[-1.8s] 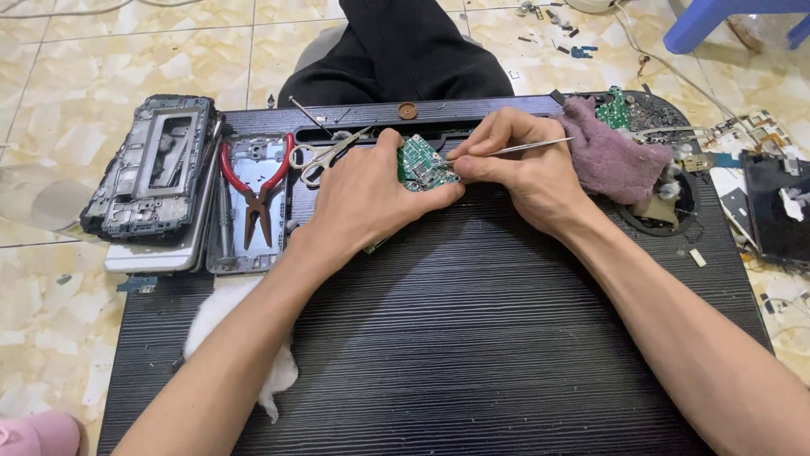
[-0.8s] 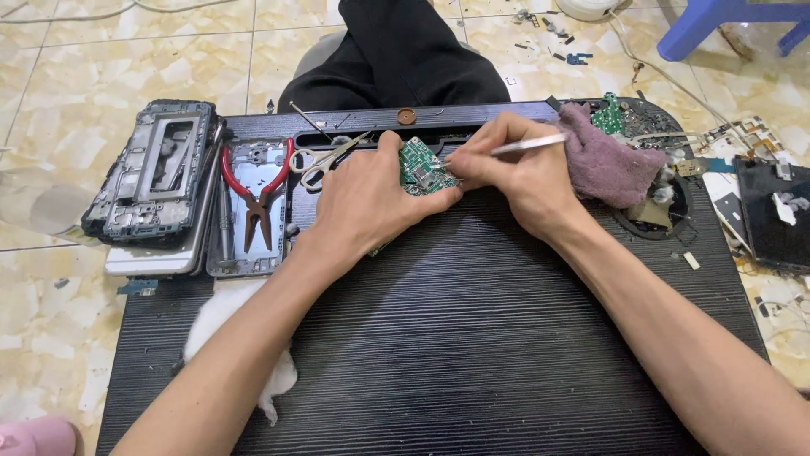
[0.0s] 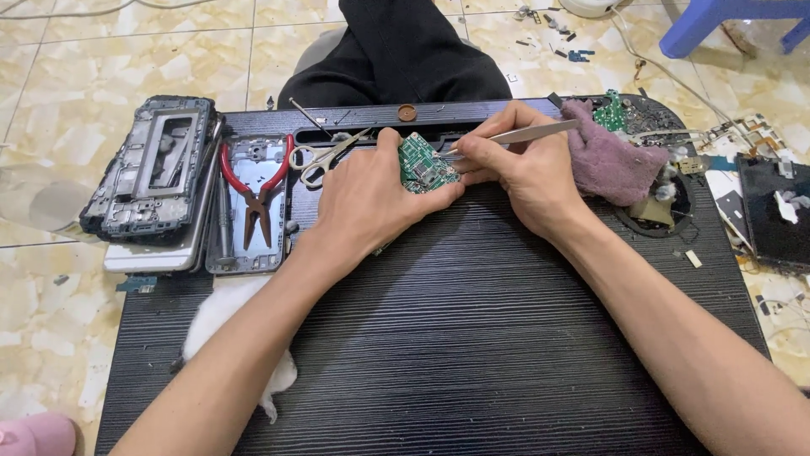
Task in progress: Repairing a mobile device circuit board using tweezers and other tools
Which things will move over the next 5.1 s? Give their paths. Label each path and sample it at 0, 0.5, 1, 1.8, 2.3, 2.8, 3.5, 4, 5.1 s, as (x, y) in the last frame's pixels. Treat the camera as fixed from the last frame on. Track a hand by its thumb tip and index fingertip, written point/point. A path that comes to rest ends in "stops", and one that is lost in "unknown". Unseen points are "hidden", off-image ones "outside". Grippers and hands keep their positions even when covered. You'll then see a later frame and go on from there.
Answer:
metal tweezers: (509, 138) (507, 144) (489, 166) (483, 176) (483, 170) (512, 137) (514, 138) (507, 139) (510, 133)
left hand: (459, 187)/(396, 150) (456, 181)/(391, 146) (451, 179)/(387, 154) (447, 176)/(386, 151) (453, 176)/(385, 150) (460, 176)/(388, 151) (443, 183)/(390, 141) (444, 185)/(394, 142) (448, 188)/(399, 144)
right hand: (464, 139)/(483, 141) (454, 159)/(473, 146) (433, 167)/(451, 157) (435, 167)/(448, 172) (431, 170)/(448, 166) (459, 126)/(483, 134) (463, 149)/(480, 134) (458, 156)/(473, 137) (468, 140)/(477, 138)

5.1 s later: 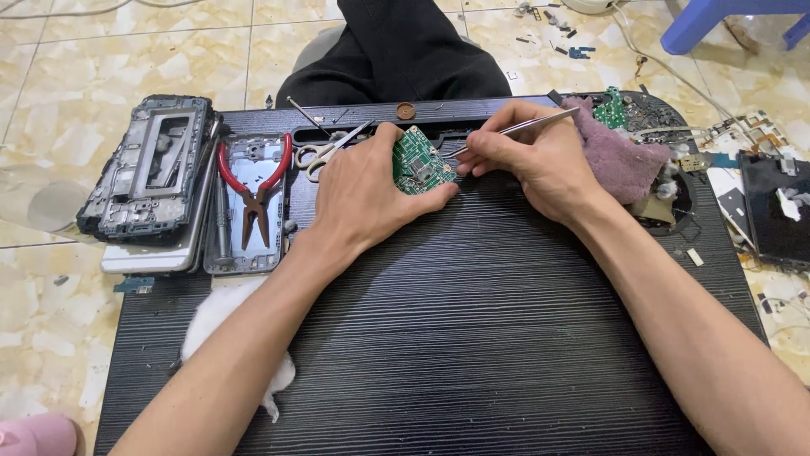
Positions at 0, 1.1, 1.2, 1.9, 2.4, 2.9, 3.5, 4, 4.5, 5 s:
right hand: (469, 137)/(478, 136) (464, 163)/(478, 154) (462, 164)/(477, 154) (459, 167)/(477, 158) (460, 155)/(479, 152) (460, 150)/(481, 149) (461, 145)/(481, 147) (464, 147)/(483, 146) (470, 147)/(487, 135) (471, 149)/(488, 134)

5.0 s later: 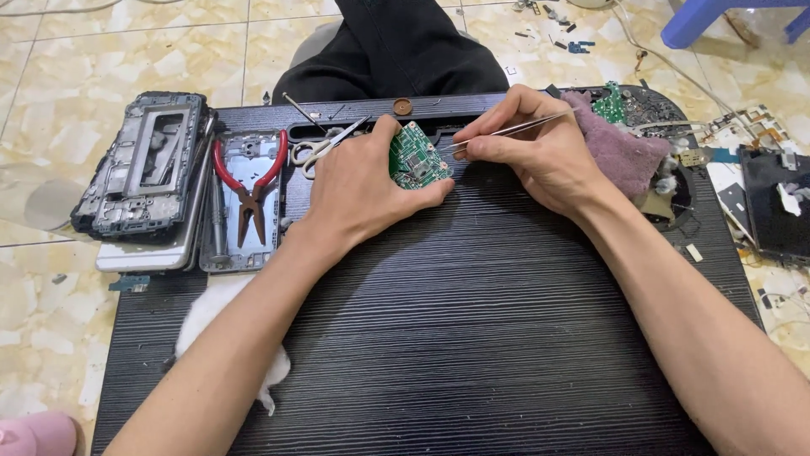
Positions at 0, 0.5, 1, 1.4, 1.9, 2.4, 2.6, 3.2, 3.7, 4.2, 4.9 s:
metal tweezers: (508, 129) (508, 129) (511, 129) (508, 134) (497, 120) (508, 136) (503, 139) (498, 128) (507, 147) (497, 126) (504, 126)
left hand: (448, 184)/(396, 139) (445, 185)/(392, 134) (446, 183)/(395, 132) (443, 192)/(396, 140) (442, 198)/(397, 149) (444, 199)/(402, 142) (453, 202)/(401, 139) (452, 199)/(416, 130) (445, 200)/(416, 134) stops
right hand: (468, 145)/(486, 130) (476, 149)/(492, 130) (477, 152)/(491, 131) (466, 161)/(478, 143) (456, 138)/(466, 149) (464, 168)/(482, 151) (458, 167)/(473, 155) (454, 155)/(471, 153) (464, 176)/(486, 166) (450, 154)/(467, 152) (453, 152)/(475, 148)

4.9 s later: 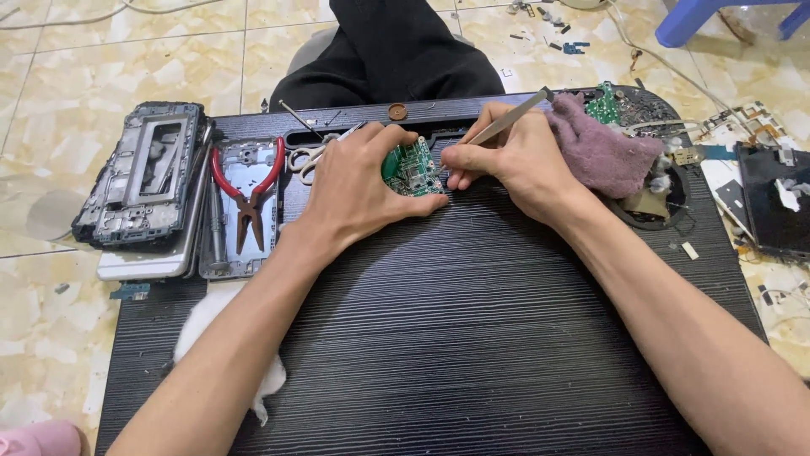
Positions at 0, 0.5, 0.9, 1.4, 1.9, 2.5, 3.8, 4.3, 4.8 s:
green circuit board: (413, 170) (412, 168) (412, 168) (412, 170) (411, 171) (406, 163) stops
metal tweezers: (495, 128) (497, 139) (499, 145) (499, 146) (500, 134) (497, 133) (493, 130) stops
left hand: (441, 199)/(413, 142) (443, 196)/(412, 143) (441, 196)/(411, 143) (440, 195)/(412, 141) (441, 196)/(411, 142) (439, 188)/(402, 134) (440, 174)/(393, 129) (439, 175)/(393, 126) (433, 184)/(394, 132)
right hand: (445, 154)/(466, 150) (445, 168)/(466, 160) (447, 172)/(466, 162) (446, 173)/(465, 163) (451, 154)/(476, 150) (444, 161)/(460, 138) (440, 151)/(457, 136) (439, 144)/(456, 135) (438, 144)/(449, 143)

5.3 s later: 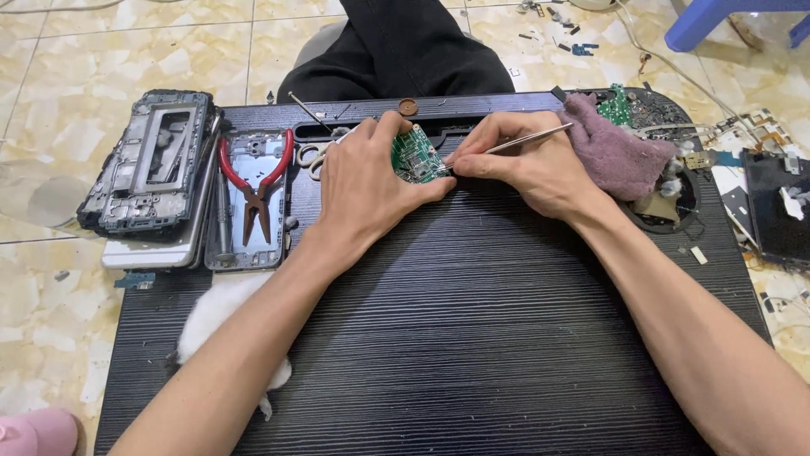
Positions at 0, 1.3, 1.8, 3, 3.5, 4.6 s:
right hand: (450, 171)/(461, 159) (447, 153)/(457, 147) (449, 151)/(460, 147) (457, 158)/(474, 141) (461, 148)/(479, 140) (461, 148)/(472, 140)

